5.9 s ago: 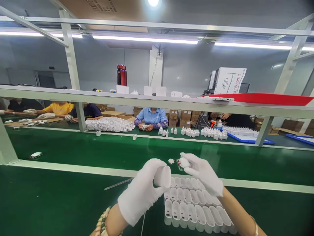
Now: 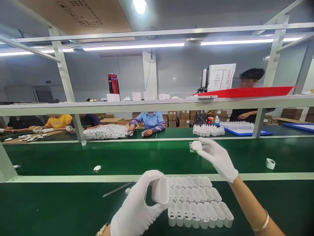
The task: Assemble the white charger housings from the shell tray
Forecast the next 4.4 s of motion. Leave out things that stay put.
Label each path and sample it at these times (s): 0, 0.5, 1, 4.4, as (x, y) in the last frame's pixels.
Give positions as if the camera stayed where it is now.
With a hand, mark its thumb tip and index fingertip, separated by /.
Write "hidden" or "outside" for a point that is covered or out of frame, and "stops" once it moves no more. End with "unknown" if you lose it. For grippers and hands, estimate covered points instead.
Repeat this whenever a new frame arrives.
white charger shell: (160, 190) (159, 198) (160, 198) (226, 165)
circuit board with white cap: (195, 146) (173, 195) (171, 195) hidden
left hand: (163, 197)/(163, 178) (165, 201)/(166, 183) (165, 202)/(167, 186) (127, 170)/(122, 180)
right hand: (199, 151)/(200, 141) (182, 205)/(179, 194) (178, 203)/(172, 194) (198, 181)/(196, 173)

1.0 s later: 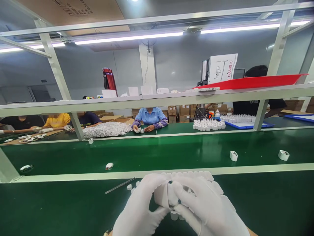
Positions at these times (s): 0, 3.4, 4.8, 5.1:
white charger shell: (161, 195) (270, 158) stops
white charger shell: hidden (121, 167) (139, 182) (153, 188)
circuit board with white cap: (109, 167) (109, 167) (154, 166) (165, 187)
left hand: (166, 199)/(168, 183) (125, 169)/(121, 179) (138, 188)/(141, 167) (151, 190)/(157, 182)
right hand: (180, 202)/(173, 193) (200, 176)/(198, 167) (167, 170)/(167, 163) (178, 194)/(171, 182)

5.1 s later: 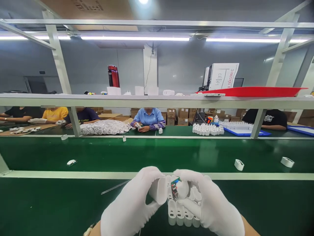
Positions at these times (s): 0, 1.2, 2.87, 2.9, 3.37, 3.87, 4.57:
white charger shell: (158, 190) (165, 199) hidden hidden (174, 220) (171, 215) (174, 234)
circuit board with white cap: (180, 189) (177, 198) (172, 220) (172, 218) (179, 219) (180, 215) (185, 230)
left hand: (156, 192)/(163, 184) (160, 202)/(174, 188) unknown
right hand: (183, 197)/(177, 184) (176, 215)/(185, 208) (176, 208)/(182, 217) (176, 207)/(181, 215) (177, 205)/(187, 221) (180, 222)/(180, 220) (185, 219)/outside

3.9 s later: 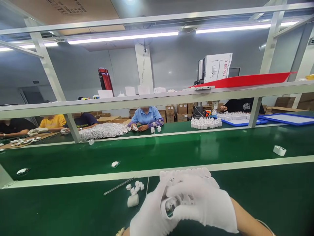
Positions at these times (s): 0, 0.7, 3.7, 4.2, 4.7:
white charger shell: (169, 208) (174, 222) hidden (169, 163) (169, 163)
white charger shell: (162, 176) (162, 176) (161, 179) (155, 194) (156, 211)
circuit board with white cap: (171, 206) (174, 221) hidden hidden hidden
circuit board with white cap: (115, 164) (115, 164) (115, 164) (132, 179) (153, 200)
left hand: (172, 207)/(177, 183) outside/(173, 192) (164, 191)/(163, 185) (158, 203)/(160, 197) (157, 216)/(156, 198)
right hand: (172, 213)/(172, 212) (178, 210)/(193, 226) (160, 154)/(160, 151) (152, 159)/(155, 157) (166, 205)/(165, 200)

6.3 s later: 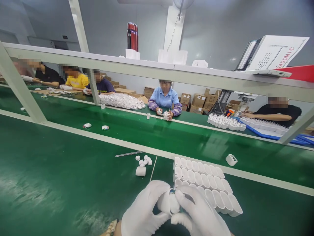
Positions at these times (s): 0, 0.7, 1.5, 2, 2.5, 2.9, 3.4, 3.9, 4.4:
white charger shell: (164, 203) (172, 225) outside outside outside outside outside (176, 227) (236, 162)
circuit board with white cap: (174, 203) (171, 218) (169, 232) outside outside outside outside (167, 220) hidden
left hand: (164, 207)/(171, 195) (172, 225)/(177, 209) (176, 234)/outside outside outside outside outside (173, 212)/(175, 193) (165, 204)/(172, 183)
right hand: (173, 214)/(173, 199) (173, 230)/(166, 203) outside/(163, 221) outside/(156, 209) (172, 233)/outside outside/(167, 232) outside outside/(164, 224) (219, 155)/(215, 156)

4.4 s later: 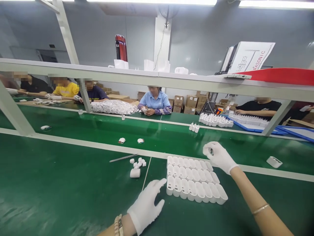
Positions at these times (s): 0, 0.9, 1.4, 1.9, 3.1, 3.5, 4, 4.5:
white charger shell: (170, 186) (161, 191) (161, 192) (160, 188) (161, 194) (161, 195) (161, 210) (162, 220)
circuit board with white cap: (141, 141) (141, 141) (141, 142) hidden (164, 186) (165, 190) (158, 202) (161, 216)
left hand: (159, 201)/(166, 181) (167, 194)/(168, 191) (168, 196)/(168, 185) (164, 197)/(164, 180) (165, 199)/(167, 188) (165, 201)/(167, 188) (173, 218)/(166, 215) (176, 234)/(170, 226)
right hand: (207, 150)/(203, 152) (152, 142)/(154, 139) (142, 140)/(144, 138) unknown

